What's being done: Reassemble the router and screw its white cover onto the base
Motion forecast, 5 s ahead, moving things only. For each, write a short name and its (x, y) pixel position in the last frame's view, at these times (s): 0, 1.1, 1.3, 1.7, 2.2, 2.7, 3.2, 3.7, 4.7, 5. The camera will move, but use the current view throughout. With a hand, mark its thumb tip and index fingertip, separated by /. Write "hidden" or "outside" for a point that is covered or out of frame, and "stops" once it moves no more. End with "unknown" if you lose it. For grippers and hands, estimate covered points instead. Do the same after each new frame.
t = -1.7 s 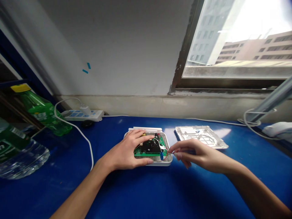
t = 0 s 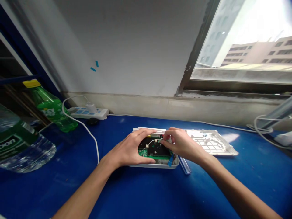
green circuit board: (154, 148) (153, 148) (153, 141) (152, 138) (150, 135) (151, 141) (153, 143) (151, 151) (147, 147) (149, 146)
left hand: (154, 162)/(159, 132) (150, 140)/(150, 121) (145, 128)/(141, 117) (144, 132)/(144, 124) (140, 134)/(139, 124) (132, 141)/(138, 138) (136, 142)/(141, 139) (145, 138)/(143, 135) (142, 132)/(141, 130) (141, 134)/(142, 128)
right hand: (163, 140)/(165, 142) (167, 138)/(165, 140) (170, 134)/(169, 136) (169, 134)/(171, 129) (165, 141)/(167, 129) (176, 142)/(167, 139) (176, 140)/(165, 132) (166, 137)/(165, 128) (168, 138)/(165, 133) (170, 138)/(164, 134)

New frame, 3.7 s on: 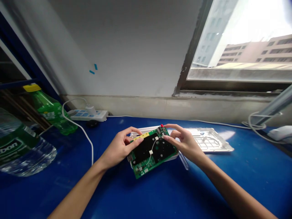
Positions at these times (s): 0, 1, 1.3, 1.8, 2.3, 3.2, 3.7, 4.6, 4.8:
white router base: (153, 149) (153, 149) (153, 150) (149, 155) (149, 156) (148, 156) stops
green circuit board: (150, 150) (147, 147) (149, 146) (146, 150) (146, 150) (146, 151) stops
left hand: (145, 138)/(142, 135) (141, 132)/(140, 130) (141, 134)/(141, 128) (136, 135)/(139, 131) (135, 136)/(138, 132) (135, 138)/(138, 133) (137, 139)/(139, 135) (129, 144)/(133, 135) (128, 148)/(133, 135)
right hand: (164, 136)/(164, 128) (167, 137)/(164, 132) (168, 137)/(163, 133) (169, 147)/(165, 142) (161, 145)/(160, 141) (161, 143)/(162, 145) (160, 141)/(160, 142) stops

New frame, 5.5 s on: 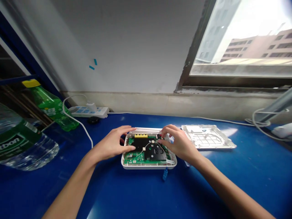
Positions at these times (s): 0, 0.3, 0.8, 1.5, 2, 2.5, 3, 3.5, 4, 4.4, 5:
white router cover: (208, 137) (208, 137) (208, 137) (208, 137) (208, 137) (208, 137) (208, 137) (206, 137) (206, 129) (158, 135) (134, 134)
left hand: (135, 148)/(137, 130) (132, 148)/(139, 130) (130, 155)/(142, 132) (131, 154)/(141, 132) (141, 160)/(142, 131) (141, 160)/(143, 130) (150, 152)/(154, 132) (185, 179)/(183, 143) (179, 148)/(176, 133) (143, 124)/(156, 125) (122, 122)/(130, 114)
right hand: (159, 140)/(163, 138) (159, 140)/(164, 138) (160, 140)/(162, 139) (160, 140)/(161, 138) (163, 153)/(161, 139) (163, 151)/(160, 138) (200, 125)/(198, 123) (204, 136)/(201, 128) (206, 127)/(207, 129) (164, 136)/(165, 137) (170, 167)/(168, 161)

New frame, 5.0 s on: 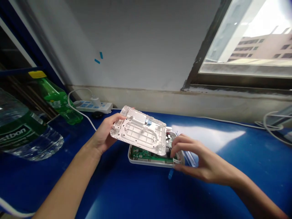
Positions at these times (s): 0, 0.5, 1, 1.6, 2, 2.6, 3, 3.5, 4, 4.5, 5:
white router cover: (139, 131) (135, 128) (139, 136) (144, 135) (143, 134) (142, 141) (144, 141) (143, 144) (142, 143) (155, 120) (157, 137)
left hand: (127, 117)/(135, 110) (124, 116)/(132, 110) (129, 119)/(136, 112) (133, 120)/(139, 110) (133, 118)/(139, 109) (134, 119)/(143, 113) (136, 120)/(143, 112) (136, 123)/(143, 115) (135, 121)/(143, 114) (133, 118)/(137, 105) (143, 124)/(141, 113)
right hand: (176, 166)/(174, 159) (168, 157)/(170, 160) (173, 137)/(172, 135) (171, 136)/(167, 137) (170, 135)/(166, 138) (165, 137)/(163, 137) (167, 136)/(164, 138) (165, 137)/(161, 138) (164, 137)/(160, 137) (169, 131)/(169, 129) (172, 145)/(170, 141)

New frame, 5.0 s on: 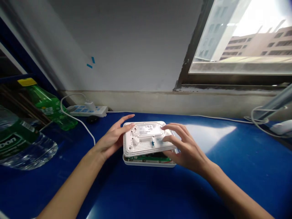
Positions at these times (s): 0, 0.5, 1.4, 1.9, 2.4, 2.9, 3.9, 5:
white router cover: (150, 138) (149, 146) (150, 146) (150, 147) (150, 147) (150, 148) (153, 147) (153, 147)
clear screwdriver handle: hidden hidden hidden hidden hidden hidden (189, 151) (185, 142)
screwdriver shaft with red collar: hidden hidden hidden hidden hidden hidden (176, 137) (141, 128)
left hand: (136, 126)/(134, 115) (138, 130)/(138, 118) (138, 132)/(140, 127) (139, 160)/(145, 130) (134, 157)/(139, 128) (135, 160)/(138, 130) (157, 166)/(160, 139) (147, 129)/(141, 123)
right hand: (165, 145)/(163, 141) (166, 165)/(158, 133) (165, 165)/(157, 137) (162, 151)/(154, 136) (163, 146)/(162, 121) (157, 154)/(153, 134) (183, 146)/(178, 138) (178, 145)/(175, 140)

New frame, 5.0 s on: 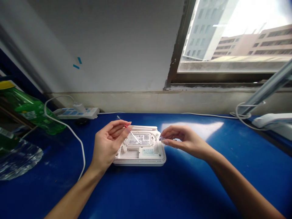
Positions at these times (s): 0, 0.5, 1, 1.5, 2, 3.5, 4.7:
clear screwdriver handle: (171, 140) (170, 134) (167, 138) (161, 142) (163, 147) (193, 129) (182, 131)
screwdriver shaft with red collar: (127, 128) (136, 141) (141, 138) (145, 142) (144, 144) (175, 129) (165, 133)
small black screw: hidden hidden hidden hidden hidden (165, 129) (156, 135)
left hand: (132, 129)/(129, 124) (140, 138)/(140, 137) (142, 140)/(141, 136) (146, 146)/(149, 143) (146, 146)/(139, 128) (150, 161)/(149, 136) (151, 166)/(149, 136)
right hand: (163, 143)/(162, 138) (163, 138)/(161, 132) (160, 142)/(157, 137) (154, 148)/(152, 143) (154, 150)/(149, 146) (181, 130)/(180, 127) (171, 134)/(171, 126)

